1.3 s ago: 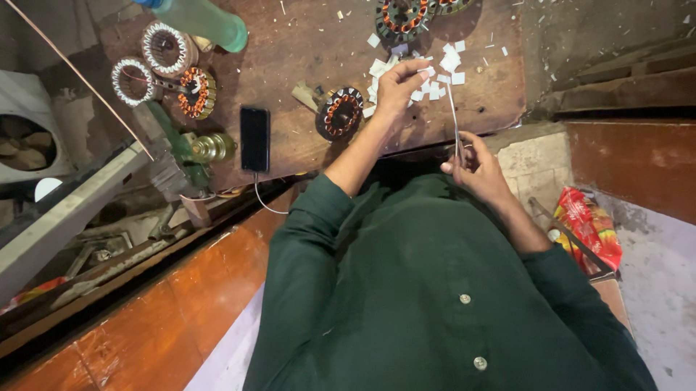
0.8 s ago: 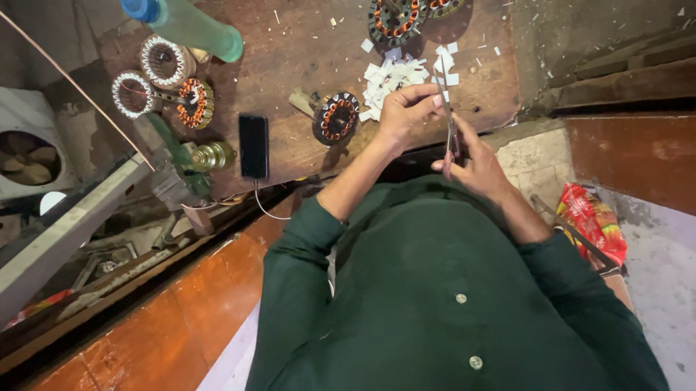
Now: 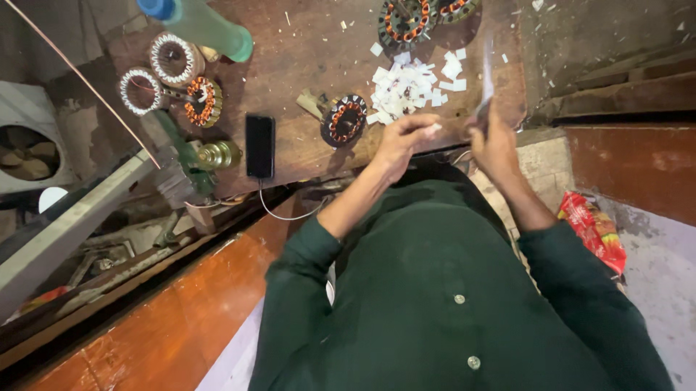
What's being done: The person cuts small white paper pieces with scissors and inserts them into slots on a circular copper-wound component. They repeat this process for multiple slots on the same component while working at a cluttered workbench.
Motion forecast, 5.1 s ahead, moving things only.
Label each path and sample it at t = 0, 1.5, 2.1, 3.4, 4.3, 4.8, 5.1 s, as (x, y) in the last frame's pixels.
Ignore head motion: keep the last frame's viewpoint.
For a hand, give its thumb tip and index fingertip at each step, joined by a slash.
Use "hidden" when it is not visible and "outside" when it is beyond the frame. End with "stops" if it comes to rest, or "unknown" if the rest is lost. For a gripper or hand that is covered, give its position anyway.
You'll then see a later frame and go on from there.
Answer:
metal scissors with reddish handles: (486, 96) (505, 92) stops
dark copper-wound stator with shaft: (345, 119) (345, 124) (356, 120) (358, 117) (336, 115) (332, 130) (332, 130)
small white paper piece: hidden hidden hidden hidden (434, 105) (393, 125) (394, 133)
left hand: (433, 130)/(435, 121) (346, 117)/(346, 104) (354, 124)/(353, 107) (363, 127)/(353, 109) (358, 124)/(350, 110) (391, 129)/(391, 118) (390, 135)/(392, 126)
right hand: (474, 129)/(483, 103) (338, 113)/(341, 112) (355, 121)/(352, 103) (382, 117)/(385, 83) (439, 109)/(438, 96) (404, 130)/(401, 124) (400, 131)/(398, 129)

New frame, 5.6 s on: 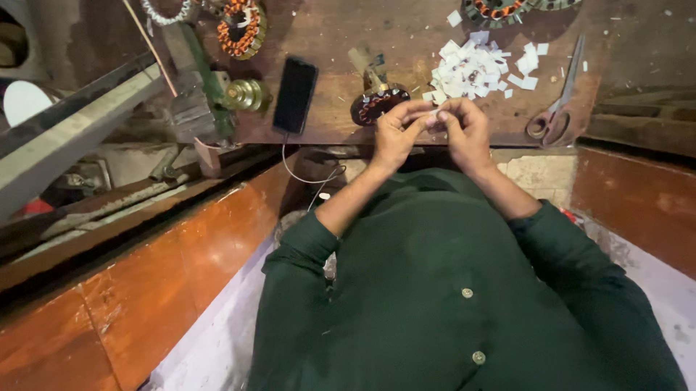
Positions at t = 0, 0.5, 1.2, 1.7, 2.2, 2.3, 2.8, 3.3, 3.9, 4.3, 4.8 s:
dark copper-wound stator with shaft: (380, 104) (380, 104) (391, 96) (389, 94) (394, 100) (407, 99) (408, 110) (403, 93) (399, 96) (394, 100) (401, 86)
small white paper piece: (437, 112) (419, 125) (395, 88) hidden hidden hidden hidden hidden hidden hidden hidden
left hand: (428, 121)/(428, 108) (407, 133)/(412, 125) (380, 89)/(386, 81) (385, 81)/(392, 73) (387, 86)/(396, 79) (398, 100)/(405, 93) (410, 120)/(405, 99) (395, 100)/(400, 91) (386, 87)/(378, 77) (378, 93)/(371, 76) (387, 82)/(397, 70)
right hand: (440, 113)/(438, 109) (423, 131)/(421, 125) (398, 96)/(400, 92) (390, 91)/(391, 86) (397, 93)/(402, 78) (408, 102)/(416, 75) (423, 119)/(418, 97) (410, 105)/(416, 84) (493, 88)/(501, 80) (491, 81)/(499, 74) (433, 87)/(434, 77)

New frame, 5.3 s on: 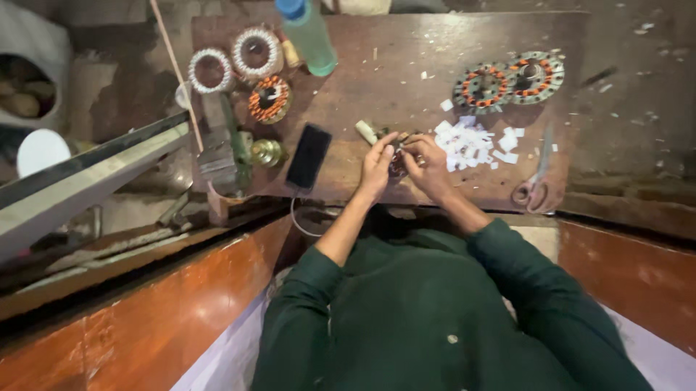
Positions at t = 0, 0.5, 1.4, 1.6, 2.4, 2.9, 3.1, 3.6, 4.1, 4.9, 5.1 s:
left hand: (388, 146)/(394, 135) (379, 140)/(388, 131) (383, 148)/(376, 136) (382, 146)/(376, 138) (381, 151)/(377, 141) (381, 148)/(377, 138) (383, 147)/(380, 137) (384, 145)/(381, 135) (384, 145)/(382, 136) (418, 151)/(415, 142) (414, 153)/(411, 147)
right hand: (398, 151)/(398, 146) (396, 149)/(398, 142) (506, 151)/(508, 145) (489, 149)/(492, 140) (483, 143)/(493, 144) (449, 133)/(459, 118) (460, 137)/(469, 128) (465, 138)/(468, 126) (465, 146)/(465, 134) (432, 150)/(430, 148) (427, 150)/(423, 148)

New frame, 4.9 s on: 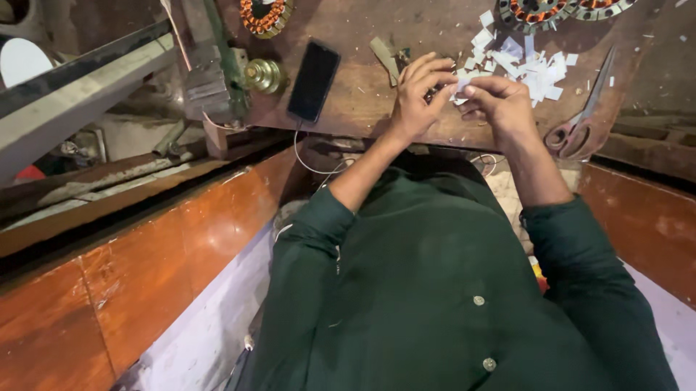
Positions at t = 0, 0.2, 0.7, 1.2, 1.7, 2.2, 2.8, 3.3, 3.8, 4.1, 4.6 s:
metal scissors with reddish handles: (579, 117) (579, 117) (579, 117) (579, 117) (582, 108) (481, 140) (481, 138) (568, 105) stops
dark copper-wound stator with shaft: (434, 89) (434, 89) (434, 89) (434, 89) (434, 89) (434, 89) (434, 89) (434, 89) (434, 89) (414, 92) (424, 87)
small white paper piece: (461, 84) (457, 88) (451, 82) (432, 88) (456, 100) (473, 109) (474, 120) (454, 141) (430, 132) (427, 83) hidden
left hand: (453, 89)/(452, 77) (449, 91)/(446, 84) (431, 86)/(443, 74) (429, 90)/(430, 79) (450, 103)/(455, 90) (466, 111)/(471, 101) (467, 122)/(471, 114) (447, 147)/(448, 138) (424, 136)/(424, 129) (407, 95)/(399, 77) (418, 75)/(426, 61)
right hand: (471, 89)/(468, 86) (465, 88)/(460, 85) (459, 82)/(460, 81) (490, 101)/(487, 97) (558, 122)/(587, 91) (451, 184)/(486, 118) (468, 173)/(487, 124) (510, 131)/(513, 116) (439, 136)/(431, 132) (433, 95)/(436, 90) (425, 81)/(430, 77)

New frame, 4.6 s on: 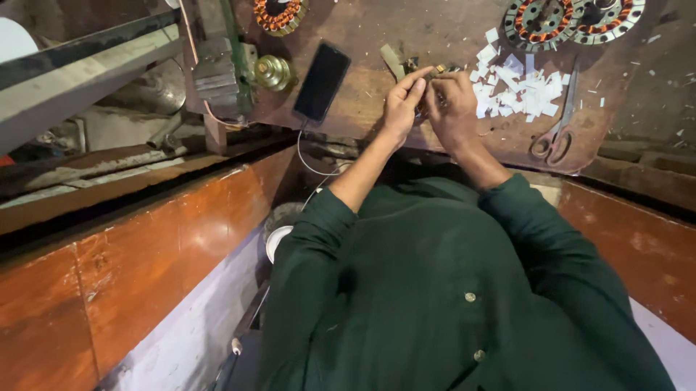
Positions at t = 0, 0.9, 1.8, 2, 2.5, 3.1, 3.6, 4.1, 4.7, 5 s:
dark copper-wound stator with shaft: (431, 92) (450, 107) (443, 94) (434, 92) (431, 93) stops
left hand: (422, 82)/(431, 69) (442, 122)/(438, 82) (424, 86)/(431, 75) (418, 78)/(424, 70) (412, 84)/(409, 68) (407, 86)/(403, 68) (399, 90)/(395, 73) (390, 87)/(386, 69) (376, 96)/(372, 78) (373, 98)/(367, 81)
right hand: (431, 87)/(436, 83) (457, 119)/(464, 91) (480, 100)/(499, 75) (525, 88)/(529, 74) (484, 51)/(498, 47) (527, 71)/(535, 65) (486, 97)/(497, 91) (537, 85)/(537, 84) (511, 97)/(516, 83) (536, 90)/(539, 79)

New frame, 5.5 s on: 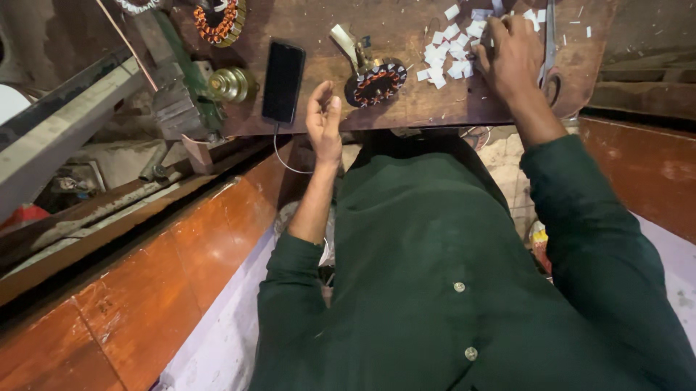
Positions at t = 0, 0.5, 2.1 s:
dark copper-wound stator with shaft: (378, 85) (378, 85) (370, 72)
right hand: (481, 51)/(491, 25) (520, 43)/(522, 36) unknown

